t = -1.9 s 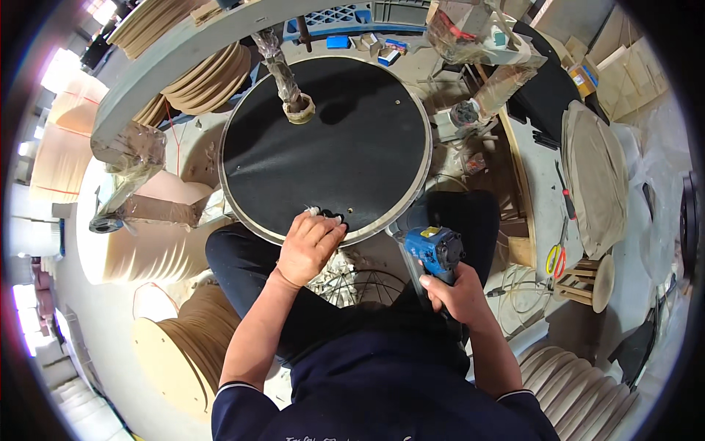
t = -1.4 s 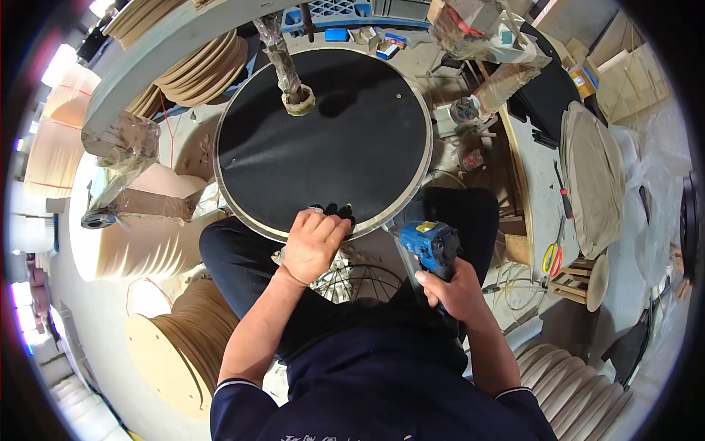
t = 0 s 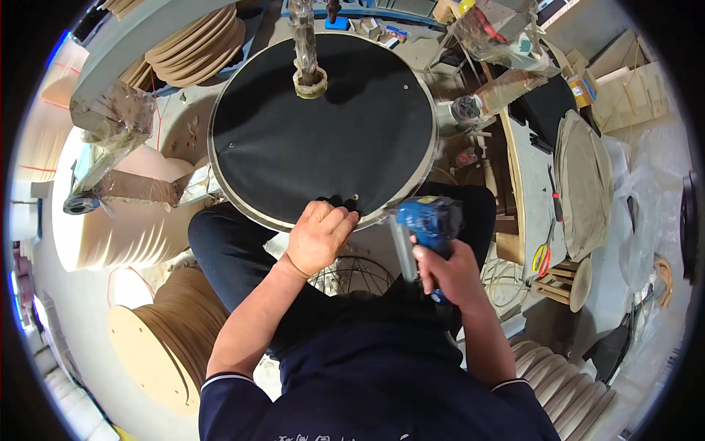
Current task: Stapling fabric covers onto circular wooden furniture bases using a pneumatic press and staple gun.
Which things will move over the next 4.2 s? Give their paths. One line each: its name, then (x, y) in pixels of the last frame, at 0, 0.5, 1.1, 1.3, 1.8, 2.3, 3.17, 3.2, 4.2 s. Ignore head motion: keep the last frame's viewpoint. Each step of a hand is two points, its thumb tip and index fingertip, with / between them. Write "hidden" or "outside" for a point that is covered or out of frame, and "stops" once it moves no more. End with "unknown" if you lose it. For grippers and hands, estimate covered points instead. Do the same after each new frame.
blue pneumatic staple gun: (427, 233) (462, 242) (448, 244) (446, 245) (444, 245) (440, 244) (392, 234) (392, 235) (438, 243)
left hand: (349, 229)/(356, 214) (419, 210)/(421, 204) (233, 200)/(236, 178) (239, 205)/(240, 185) (314, 226)/(318, 217) (343, 224)/(346, 218) (347, 233)/(353, 224) stops
right hand: (414, 251)/(413, 250) (455, 251)/(450, 246) (440, 257)/(435, 249) (437, 260)/(433, 251) (432, 264)/(429, 254) (427, 267)/(425, 262) (383, 257)/(392, 262) (382, 258)/(391, 262) (427, 261)/(426, 257)

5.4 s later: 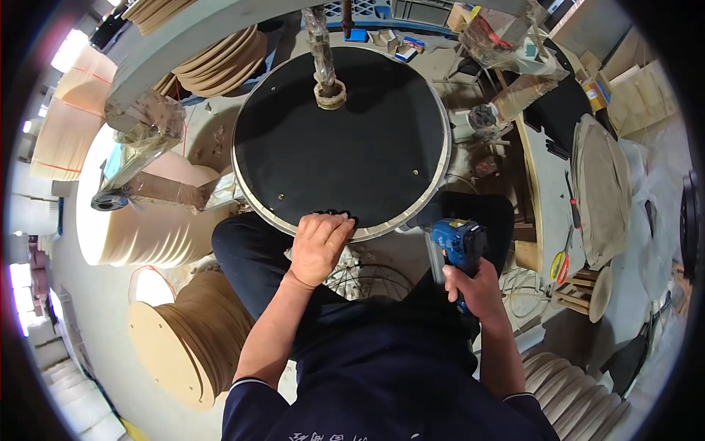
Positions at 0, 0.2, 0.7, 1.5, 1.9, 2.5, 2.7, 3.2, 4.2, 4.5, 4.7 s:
blue pneumatic staple gun: (456, 250) (458, 250) (455, 244) (468, 200) (459, 201) (450, 211) (439, 222) (435, 225) (440, 225) (442, 224) (433, 228)
left hand: (349, 233)/(351, 223) (359, 233)/(362, 225) (364, 238)/(370, 228) (359, 250)/(370, 228) (353, 251)/(363, 230) (360, 250)/(370, 228) (363, 250)/(373, 227) (379, 249)/(386, 223) (345, 248)/(349, 232) (352, 248)/(357, 234) (355, 254)/(363, 237)
right hand: (445, 269)/(447, 270) (447, 269)/(449, 272) (445, 266)/(448, 269) (457, 212)/(468, 223) (450, 215)/(461, 227) (440, 226)/(451, 236) (432, 236)/(440, 239) (426, 241)/(437, 245) (433, 240)/(441, 244) (431, 240)/(440, 244) (426, 244)/(436, 248)

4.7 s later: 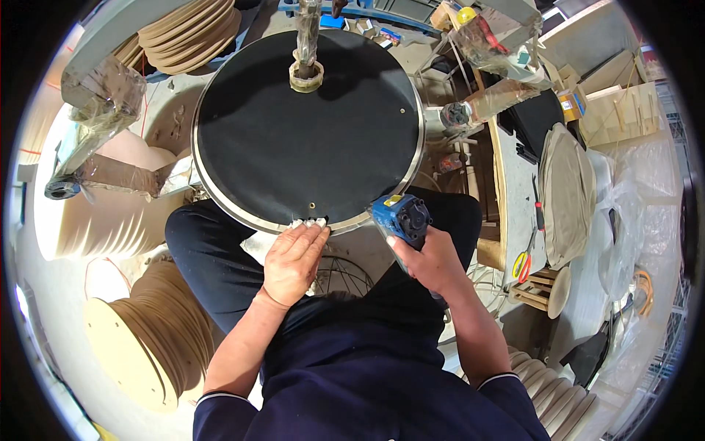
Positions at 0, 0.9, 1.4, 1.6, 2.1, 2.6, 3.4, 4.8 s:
blue pneumatic staple gun: (401, 225) (438, 224) (419, 235) (416, 236) (411, 235) (417, 235) (430, 205) (394, 226)
left hand: (318, 249)/(327, 231) (294, 237)/(300, 217) (268, 221)/(276, 205) (270, 223)/(275, 210) (289, 226)/(295, 214) (308, 236)/(315, 221) (310, 245)/(322, 224) (338, 246)/(348, 218)
right hand: (394, 241)/(402, 245) (424, 235)/(425, 237) (406, 251)/(409, 251) (405, 251)/(410, 258) (399, 253)/(407, 259) (406, 252)/(413, 262) (418, 217)/(427, 230) (385, 246)/(393, 244)

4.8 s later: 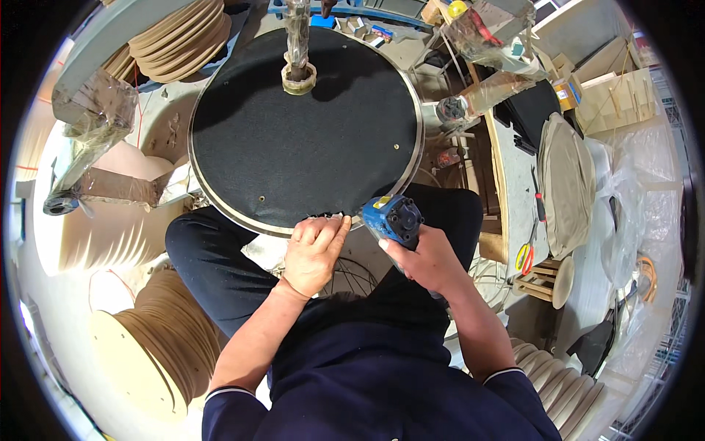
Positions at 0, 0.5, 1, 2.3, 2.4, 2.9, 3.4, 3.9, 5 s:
blue pneumatic staple gun: (393, 225) (392, 225) (406, 218) (428, 222) (430, 224) (415, 234) (409, 234) (417, 228) (403, 218)
left hand: (339, 247)/(347, 219) (349, 252)/(360, 228) (343, 248)/(349, 229) (279, 238)/(288, 217) (273, 235)/(282, 214) (264, 225)/(270, 209) (276, 232)/(284, 217) (297, 241)/(305, 221) (315, 248)/(325, 222)
right hand: (386, 245)/(394, 243) (384, 247)/(392, 243) (397, 234)/(407, 243) (417, 236)/(422, 244) (417, 237)/(421, 243) (402, 251)/(410, 257) (397, 252)/(406, 255) (405, 246)/(414, 251) (394, 234)/(404, 244)

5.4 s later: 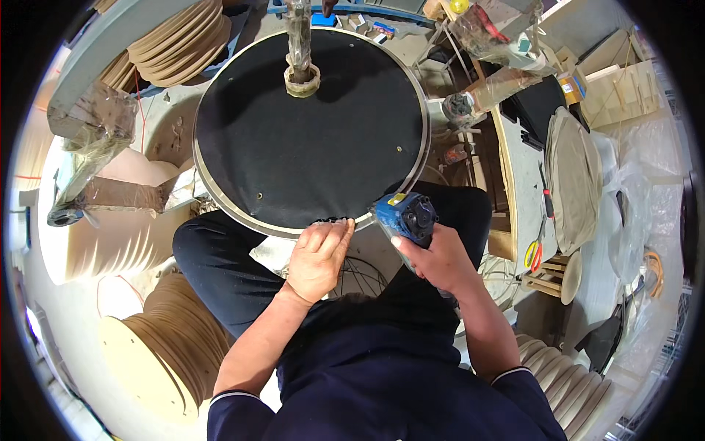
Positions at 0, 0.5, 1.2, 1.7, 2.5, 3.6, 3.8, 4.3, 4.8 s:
blue pneumatic staple gun: (405, 224) (406, 222) (412, 219) (412, 217) (436, 219) (420, 227) (426, 220) (425, 209) (414, 217)
left hand: (343, 252)/(351, 221) (356, 256)/(366, 232) (331, 242)/(335, 224) (328, 249)/(339, 225) (270, 225)/(278, 203) (294, 245)/(301, 222) (302, 251)/(309, 225) (307, 254)/(315, 227) (318, 253)/(326, 225)
right hand: (397, 239)/(408, 248) (398, 239)/(410, 249) (403, 237)/(413, 242) (402, 237)/(411, 238) (423, 233)/(427, 238) (410, 245)/(420, 252) (415, 237)/(420, 243) (415, 222)/(423, 230) (402, 232)/(415, 243)

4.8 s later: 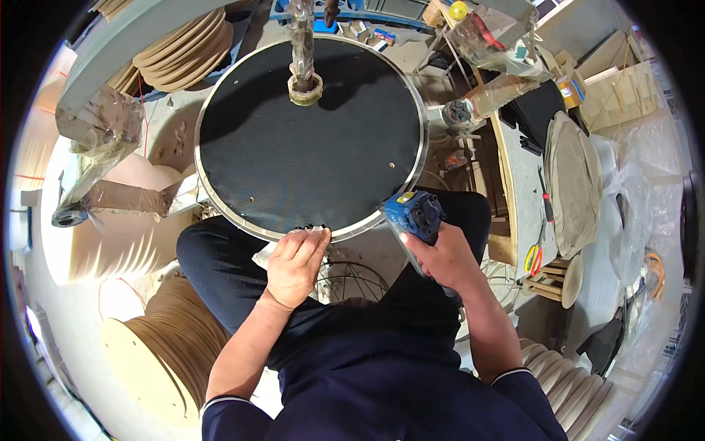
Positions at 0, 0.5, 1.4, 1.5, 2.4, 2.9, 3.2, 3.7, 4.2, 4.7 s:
blue pneumatic staple gun: (414, 222) (406, 224) (404, 228) (403, 229) (406, 231) (415, 231) (518, 228) (532, 229) (526, 200) (532, 209)
left hand: (320, 257)/(328, 230) (339, 257)/(346, 226) (366, 259)/(374, 249) (369, 258)/(376, 249) (317, 250)/(316, 236) (324, 256)/(326, 240) (268, 229)/(256, 206) (232, 211)/(212, 193) (239, 224)/(215, 209) (221, 197)/(199, 184)
right hand: (403, 237)/(415, 247) (398, 244)/(407, 245) (395, 244)/(410, 254) (396, 244)/(409, 253) (397, 247)/(408, 250) (408, 244)/(417, 249) (500, 226)/(497, 242) (514, 239)/(523, 233) (520, 217)/(530, 199) (467, 187)/(474, 173)

